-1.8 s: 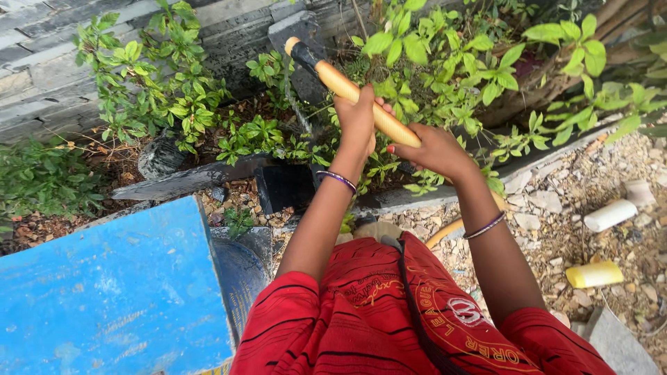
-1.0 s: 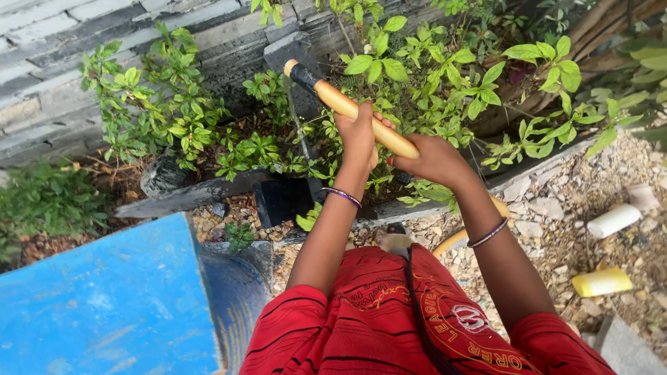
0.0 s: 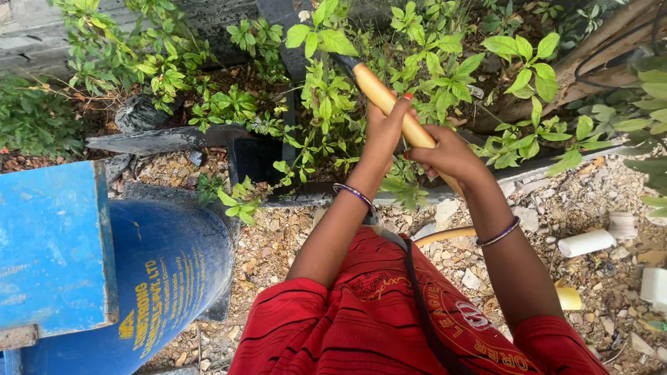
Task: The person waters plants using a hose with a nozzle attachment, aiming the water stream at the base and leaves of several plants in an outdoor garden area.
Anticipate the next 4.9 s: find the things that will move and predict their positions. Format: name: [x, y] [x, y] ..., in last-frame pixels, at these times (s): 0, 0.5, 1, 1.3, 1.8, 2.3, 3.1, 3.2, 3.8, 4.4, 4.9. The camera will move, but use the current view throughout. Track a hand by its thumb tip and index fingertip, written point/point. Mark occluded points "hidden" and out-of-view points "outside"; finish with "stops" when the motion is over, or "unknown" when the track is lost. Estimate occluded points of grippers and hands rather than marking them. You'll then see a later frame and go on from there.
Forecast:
yellow garden hose with black-taped nozzle: [379, 95] [359, 105] [353, 114] [351, 116] [381, 122] [394, 136] [391, 152] [389, 155] [381, 156] [381, 156] [378, 161]
left hand: [409, 94]/[397, 90] [395, 110]/[393, 105] [389, 121]/[389, 115] [387, 122]/[386, 117] [416, 126]/[417, 121] [429, 139]/[428, 134] [428, 158]/[428, 153] [426, 159]/[425, 153] [417, 158]/[416, 152] [416, 157]/[415, 151] [413, 162]/[413, 156]
right hand: [409, 156]/[409, 144] [394, 164]/[397, 151] [389, 170]/[393, 159] [387, 172]/[390, 159] [422, 178]/[420, 166] [434, 190]/[431, 178] [431, 204]/[431, 192] [429, 205]/[429, 192] [425, 203]/[423, 191] [425, 202]/[423, 187] [423, 206]/[422, 193]

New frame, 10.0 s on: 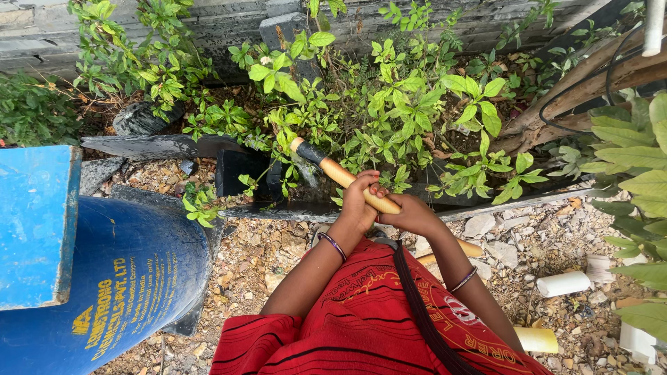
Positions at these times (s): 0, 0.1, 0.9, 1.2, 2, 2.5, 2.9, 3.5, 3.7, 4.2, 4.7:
yellow garden hose with black-taped nozzle: [343, 175] [343, 175] [341, 174] [340, 174] [340, 175] [337, 175] [336, 175] [334, 175] [331, 179] [343, 151] [364, 133]
left hand: [375, 179]/[375, 173] [375, 178]/[376, 173] [373, 177]/[374, 172] [373, 177]/[373, 171] [372, 178]/[372, 172] [371, 178]/[371, 173] [370, 178]/[370, 173] [368, 177]/[368, 172] [366, 181]/[366, 175] [375, 151]/[380, 147] [393, 132]/[399, 129]
right hand: [379, 220]/[383, 209] [379, 220]/[383, 209] [378, 219]/[382, 208] [379, 218]/[382, 208] [378, 218]/[379, 207] [378, 218]/[380, 207] [377, 218]/[378, 206] [377, 216]/[377, 201] [376, 220]/[380, 205] [384, 190]/[391, 177] [397, 177]/[401, 166]

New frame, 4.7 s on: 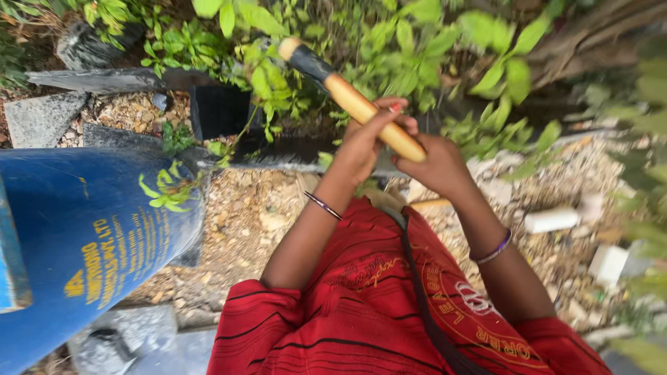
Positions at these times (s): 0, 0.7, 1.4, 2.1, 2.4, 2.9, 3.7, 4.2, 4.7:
yellow garden hose with black-taped nozzle: [356, 105] [379, 80] [374, 70] [380, 78] [378, 82] [368, 86] [317, 100] [319, 96] [308, 99]
left hand: [394, 108]/[403, 100] [414, 87]/[412, 101] [409, 70]/[425, 72] [411, 86]/[416, 88] [410, 90]/[415, 90] [405, 89]/[412, 84] [353, 94]/[359, 86] [353, 95]/[356, 96] [347, 95]/[350, 100]
right hand: [396, 162]/[402, 145] [375, 18]/[387, 14] outside outside/[329, 15] outside/[328, 29] [309, 14]/[313, 35] [232, 53]/[246, 75] [236, 44]/[242, 64] [227, 66]/[231, 55]

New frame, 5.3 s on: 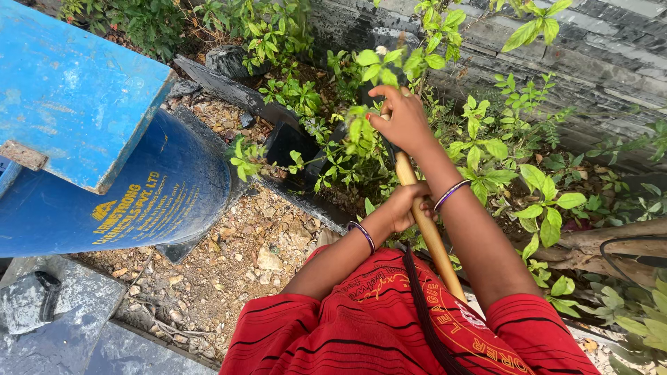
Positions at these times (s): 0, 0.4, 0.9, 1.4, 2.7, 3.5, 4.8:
left hand: [431, 190]/[430, 195] [432, 190]/[429, 195] [430, 194]/[429, 201] [427, 190]/[427, 198] [419, 182]/[422, 184] [427, 183]/[437, 184] [429, 187]/[436, 188]
right hand: [372, 119]/[373, 96] [370, 126]/[363, 106] [369, 135]/[363, 116] [369, 137]/[370, 113] [359, 114]/[363, 129] [379, 116]/[376, 128] [375, 123]/[375, 138]

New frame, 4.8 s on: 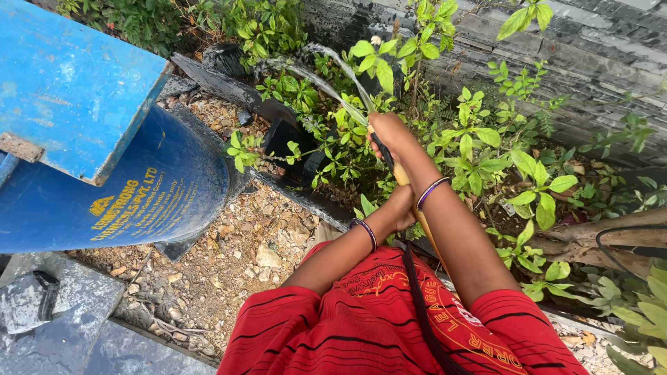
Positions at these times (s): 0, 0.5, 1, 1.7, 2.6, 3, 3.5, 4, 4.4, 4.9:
yellow garden hose with black-taped nozzle: [400, 174] [399, 174] [408, 170] [396, 165] [397, 164] [397, 165] [402, 169] [406, 177] [418, 185] [431, 198]
left hand: [425, 182]/[432, 183] [425, 177]/[431, 178] [391, 157]/[414, 151] [368, 115]/[388, 117] [366, 122]/[388, 130] [366, 122]/[382, 121] [379, 144]/[396, 143] [381, 150]/[410, 180] [394, 154]/[427, 182] [415, 176]/[448, 203]
right hand: [370, 118]/[370, 133] [369, 115]/[368, 131] [377, 108]/[376, 125] [374, 112]/[376, 128] [375, 117]/[378, 133] [376, 119]/[377, 134] [377, 114]/[375, 130] [421, 156]/[413, 179] [415, 220]/[420, 219] [432, 244]/[434, 247]

